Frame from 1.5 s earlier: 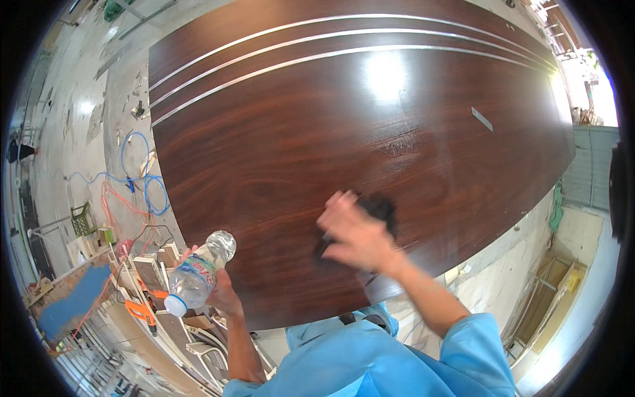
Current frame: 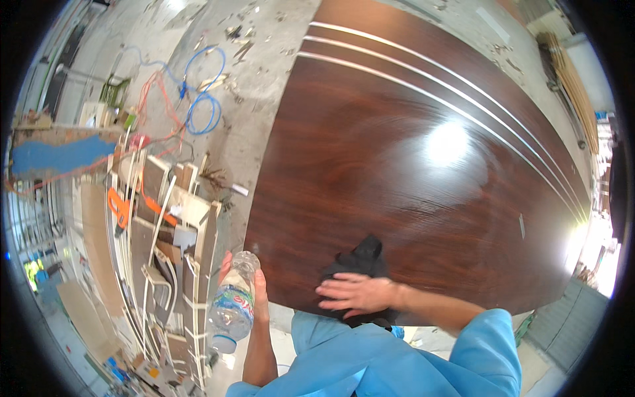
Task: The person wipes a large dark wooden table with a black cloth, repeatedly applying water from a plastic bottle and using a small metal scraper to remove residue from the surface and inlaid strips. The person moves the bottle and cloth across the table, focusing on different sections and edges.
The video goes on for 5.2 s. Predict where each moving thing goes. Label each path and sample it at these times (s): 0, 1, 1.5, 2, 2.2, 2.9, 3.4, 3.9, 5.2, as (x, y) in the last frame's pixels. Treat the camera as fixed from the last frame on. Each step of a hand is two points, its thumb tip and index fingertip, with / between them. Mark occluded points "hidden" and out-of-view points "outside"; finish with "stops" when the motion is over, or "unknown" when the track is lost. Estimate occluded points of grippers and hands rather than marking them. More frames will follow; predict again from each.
black cloth: (359, 273) (331, 73) (472, 210) (481, 194) (487, 285) (474, 300) (409, 293) (395, 283) (386, 279)
clear plastic water bottle: (234, 301) (256, 313) (282, 227) (298, 148) (333, 147) (481, 173) (485, 187) stops
left hand: (259, 270)/(226, 260) (280, 284)/(244, 273) (312, 210)/(288, 183) (321, 161)/(304, 131) (352, 162)/(339, 131) (459, 192)/(459, 165) (400, 294)/(403, 276) (386, 285)/(399, 271) (370, 280)/(396, 266)
right hand: (342, 312)/(318, 292) (315, 81)/(324, 64) (460, 202)/(475, 200) (473, 197)/(488, 189) (482, 273)/(488, 276) (468, 295)/(472, 295) (421, 295)/(411, 287) (438, 295)/(442, 296) (425, 290)/(426, 294)

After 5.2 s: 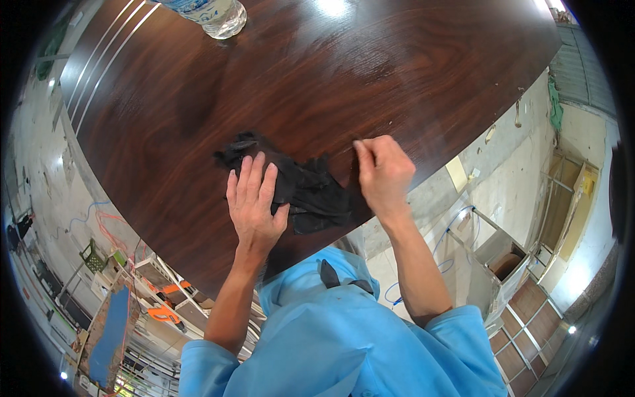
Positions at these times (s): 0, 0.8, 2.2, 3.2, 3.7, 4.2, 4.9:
black cloth: (290, 185) (347, 167) (260, 227) (303, 203) (321, 194) (407, 133) (423, 114)
clear plastic water bottle: (208, 12) (208, 12) (208, 12) (208, 12) (208, 12) (208, 12) (238, 49)
flat metal scraper blade: (355, 144) (412, 131) hidden (408, 136) (455, 144) hidden hidden
left hand: (279, 200)/(274, 165) (355, 197)/(350, 154) (264, 250)/(266, 233) (325, 227)/(310, 188) (338, 218)/(339, 175) (359, 151)/(354, 120) (268, 74)/(239, 23)
right hand: (350, 152)/(356, 156) (417, 127)/(419, 133) (355, 160)/(356, 157) (413, 139)/(418, 140) (454, 145)/(447, 142) (390, 130)/(414, 100) (414, 111)/(431, 102)

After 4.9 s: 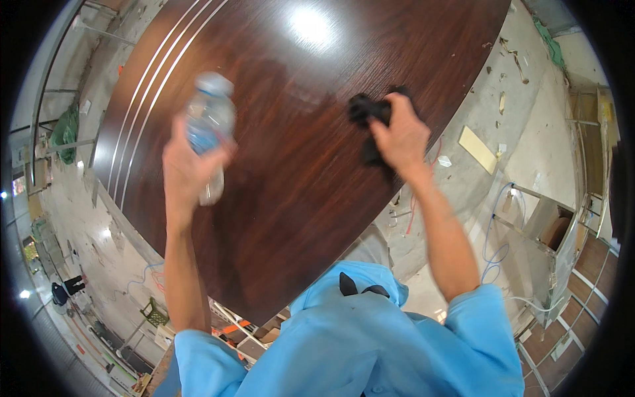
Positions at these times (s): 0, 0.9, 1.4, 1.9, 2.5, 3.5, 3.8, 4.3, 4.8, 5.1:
black cloth: (380, 121) (375, 99) (436, 48) (364, 71) (409, 48) outside outside (244, 11) outside outside
clear plastic water bottle: (209, 135) (256, 220) (189, 206) (206, 212) (203, 194) stops
flat metal scraper blade: hidden hidden outside outside outside (221, 81) (221, 86) stops
left hand: (232, 146)/(202, 117) (259, 250)/(240, 208) (209, 205)/(172, 195) (217, 214)/(189, 216) (362, 63)/(347, 45) (249, 65)/(225, 72) (260, 55)/(235, 56) (246, 58)/(227, 61) outside outside
right hand: (372, 122)/(383, 107) (353, 111)/(361, 105) (424, 60)/(435, 52) (394, 93)/(384, 69) (433, 70)/(419, 44) outside outside (264, 11)/(256, 5) outside outside

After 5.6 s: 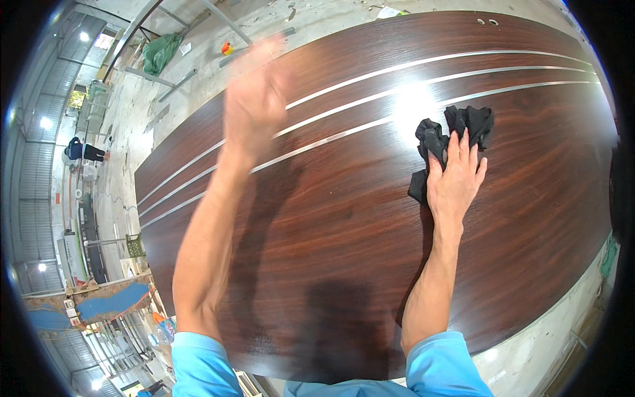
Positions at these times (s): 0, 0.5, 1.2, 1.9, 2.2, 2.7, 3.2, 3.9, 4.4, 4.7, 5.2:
black cloth: (450, 144) (455, 151) (461, 148) (458, 150) (458, 149) (459, 147) (458, 143) (458, 145) (458, 143) (459, 141) (464, 142)
left hand: (292, 78)/(289, 53) (365, 28)/outside (381, 87)/(369, 60) (330, 136)/(332, 130) (335, 138)/(335, 135) (285, 156)/(286, 148) (294, 152)/(290, 153) (254, 147)/(253, 143) (271, 136)/(268, 134) (365, 99)/(361, 95) (374, 168)/(373, 134)
right hand: (434, 155)/(456, 133) (439, 161)/(462, 141) (445, 158)/(467, 139) (449, 149)/(469, 133) (449, 151)/(470, 135) (449, 150)/(469, 134) (450, 149)/(468, 133) (450, 150)/(468, 133) (447, 152)/(467, 134) (446, 153)/(466, 136) (452, 152)/(465, 142)

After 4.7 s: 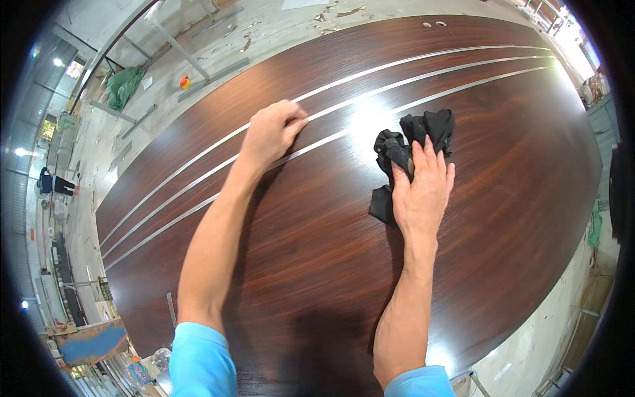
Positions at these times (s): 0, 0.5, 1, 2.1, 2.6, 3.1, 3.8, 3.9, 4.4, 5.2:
black cloth: (411, 151) (415, 151) (434, 148) (478, 116) hidden hidden (514, 136) (511, 139) (508, 140) (507, 145)
left hand: (304, 121)/(300, 117) (318, 194)/(313, 157) (263, 271)/(248, 241) (236, 302)/(210, 281) (237, 308)/(213, 283) (203, 224)/(201, 212) (218, 189)/(222, 180) (218, 188)/(222, 180) (236, 181)/(237, 176) (280, 156)/(270, 157)
right hand: (397, 166)/(418, 144) (402, 164)/(417, 150) (419, 162)/(441, 139) (479, 134)/(483, 123) unknown

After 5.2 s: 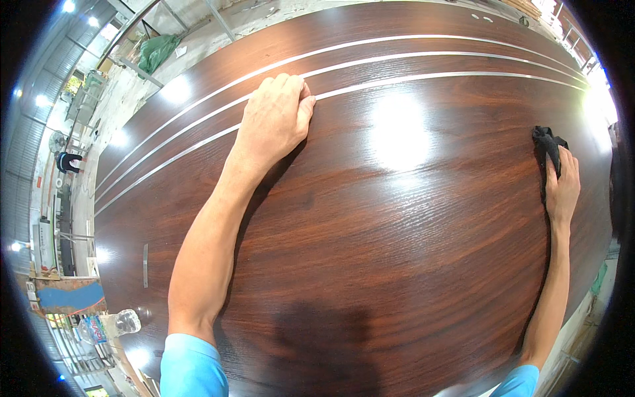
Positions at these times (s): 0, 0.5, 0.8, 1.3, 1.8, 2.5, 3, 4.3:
black cloth: (548, 147) (548, 151) (548, 154) (549, 158) (550, 163) (551, 159) (490, 143) (309, 88)
left hand: (311, 99)/(298, 99) (310, 103)/(301, 104) (330, 105)/(326, 98) (324, 105)/(321, 105) (312, 115)/(312, 114) (319, 181)/(296, 141) (327, 209)/(307, 203) (322, 193)/(293, 209)
right hand: (555, 158)/(558, 144) (554, 162)/(558, 148) (551, 165)/(556, 152) (552, 166)/(558, 156) (555, 171)/(560, 160) (557, 164)/(563, 153) (483, 162)/(479, 137) (302, 127)/(283, 113)

